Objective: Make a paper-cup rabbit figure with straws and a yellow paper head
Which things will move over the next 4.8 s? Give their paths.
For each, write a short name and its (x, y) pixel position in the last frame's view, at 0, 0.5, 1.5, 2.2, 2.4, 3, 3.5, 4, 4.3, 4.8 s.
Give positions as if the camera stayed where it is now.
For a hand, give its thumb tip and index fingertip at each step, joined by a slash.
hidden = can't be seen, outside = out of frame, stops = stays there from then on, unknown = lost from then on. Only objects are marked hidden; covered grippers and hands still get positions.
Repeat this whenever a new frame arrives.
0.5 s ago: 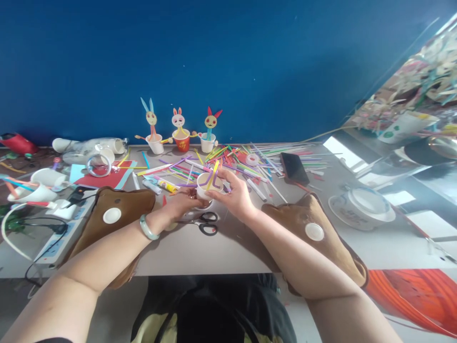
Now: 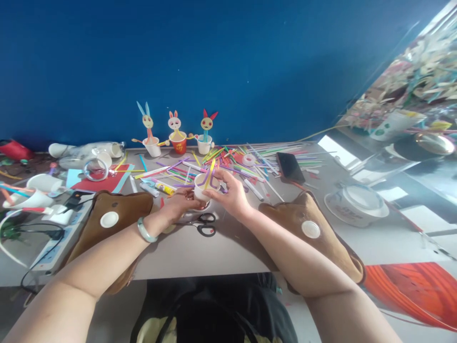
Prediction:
white paper cup with yellow and purple straws: (204, 187) (207, 183) (208, 183) (208, 184) (208, 184) (208, 184) (205, 186) (195, 176) (200, 181) (202, 182)
left hand: (207, 204)/(206, 198) (207, 201)/(206, 187) (189, 177)/(193, 176) (185, 176)/(188, 177) (186, 177)/(187, 179) (187, 178)/(187, 181) (204, 200)/(204, 180) (196, 186)/(191, 167) (201, 194)/(193, 171) (202, 196)/(195, 173)
right hand: (203, 191)/(209, 172) (206, 191)/(213, 165) (208, 188)/(215, 169) (209, 188)/(211, 174) (209, 189)/(212, 175) (209, 188)/(212, 174) (202, 196)/(208, 172) (217, 172)/(210, 177) stops

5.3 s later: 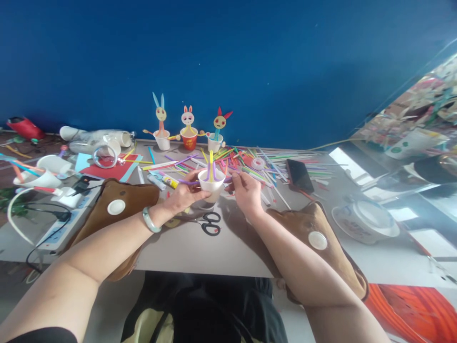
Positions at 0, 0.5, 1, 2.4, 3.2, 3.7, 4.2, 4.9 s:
left hand: (212, 194)/(208, 171) (206, 185)/(203, 169) (212, 193)/(208, 173) (211, 194)/(207, 174) (210, 189)/(206, 173) stops
right hand: (232, 171)/(226, 172) (228, 171)/(220, 181) (226, 176)/(223, 179) (227, 178)/(227, 185) (227, 178)/(223, 182) (228, 179)/(224, 183) (224, 182)/(222, 178) (224, 181)/(223, 183)

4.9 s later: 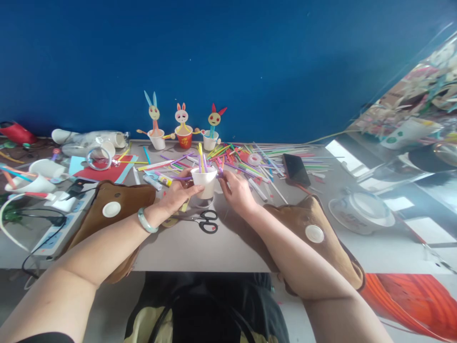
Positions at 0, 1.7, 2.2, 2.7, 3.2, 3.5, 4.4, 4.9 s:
white paper cup with yellow and purple straws: (204, 182) (203, 180) (204, 180) (212, 174) (215, 173) (212, 176) stops
left hand: (204, 186)/(200, 170) (202, 184)/(200, 171) (203, 184)/(200, 171) (201, 180)/(199, 168) (190, 167)/(194, 166) (190, 167)/(190, 174) stops
right hand: (220, 179)/(219, 181) (214, 181)/(216, 182) (214, 178)/(216, 176) (207, 185)/(210, 177) (210, 182)/(217, 176) (208, 186)/(216, 175) (204, 189)/(217, 183) (205, 188)/(214, 181)

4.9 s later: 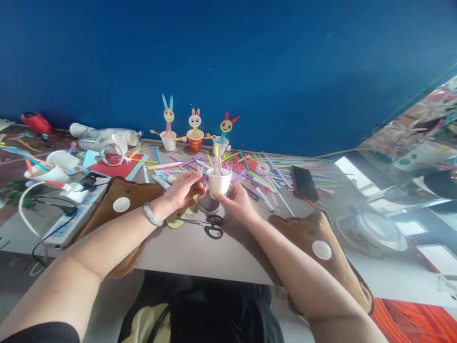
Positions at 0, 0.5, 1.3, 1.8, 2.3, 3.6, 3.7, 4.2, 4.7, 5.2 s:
left hand: (202, 171)/(199, 179) (203, 170)/(200, 180) (206, 175)/(201, 182) (205, 172)/(201, 175) (204, 176)/(203, 167) (216, 170)/(215, 166) (221, 172)/(218, 173) (221, 173)/(219, 174) (223, 173)/(220, 172) (218, 159)/(214, 155)
right hand: (214, 193)/(223, 186) (213, 193)/(220, 183) (212, 195)/(215, 185) (213, 192)/(222, 186) (212, 199)/(215, 190) (211, 199)/(217, 190) (210, 199)/(216, 190) (209, 202)/(215, 195) (210, 202)/(214, 193) (219, 196)/(218, 178)

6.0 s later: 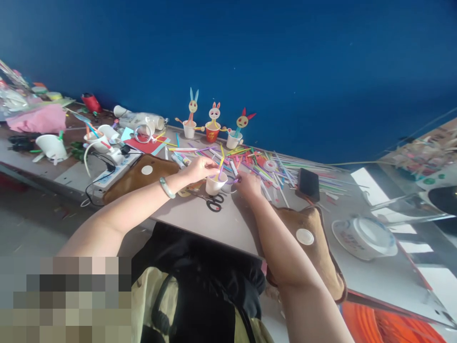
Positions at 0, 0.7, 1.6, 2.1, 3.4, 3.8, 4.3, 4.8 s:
black-handled scissors: (211, 201) (211, 201) (211, 201) (209, 197) (213, 193) (217, 196) (223, 200) (223, 200)
left hand: (220, 171)/(219, 171) (217, 169)/(216, 168) (178, 185)/(173, 188) (175, 185)/(174, 188) (177, 187)/(175, 189) (179, 189)/(178, 189) (188, 196)/(180, 193) (181, 198)/(179, 194)
right hand: (238, 181)/(235, 181) (236, 174)/(234, 174) (250, 167)/(245, 164) (206, 199)/(209, 194) (217, 199)/(218, 197) (209, 199)/(200, 193) (202, 203)/(191, 198) (201, 208)/(189, 203)

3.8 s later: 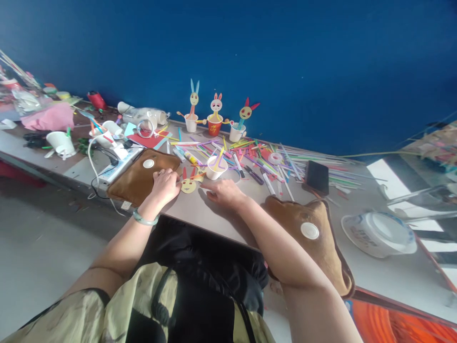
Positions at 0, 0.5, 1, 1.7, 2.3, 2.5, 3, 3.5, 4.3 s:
white paper cup with yellow and purple straws: (216, 169) (216, 169) (216, 169) (216, 169) (216, 169) (216, 169) (219, 156) (203, 149) (201, 144)
yellow paper rabbit head with red ears: (189, 186) (191, 186) (188, 191) (201, 196) (215, 208) (218, 208) (215, 201) (213, 200) (217, 202)
left hand: (181, 182)/(179, 183) (189, 189)/(182, 186) (182, 191)/(180, 188) (188, 229)/(200, 210) (196, 231)/(215, 223) (203, 232)/(217, 227) (206, 224)/(217, 219) (202, 225)/(214, 219) (202, 229)/(218, 219)
right hand: (210, 192)/(201, 186) (203, 196)/(192, 192) (202, 201)/(190, 197) (211, 218)/(208, 215) (241, 181)/(244, 179) (234, 179)/(240, 162) (217, 156)/(217, 158) (202, 147)/(203, 149) (210, 141)/(209, 137)

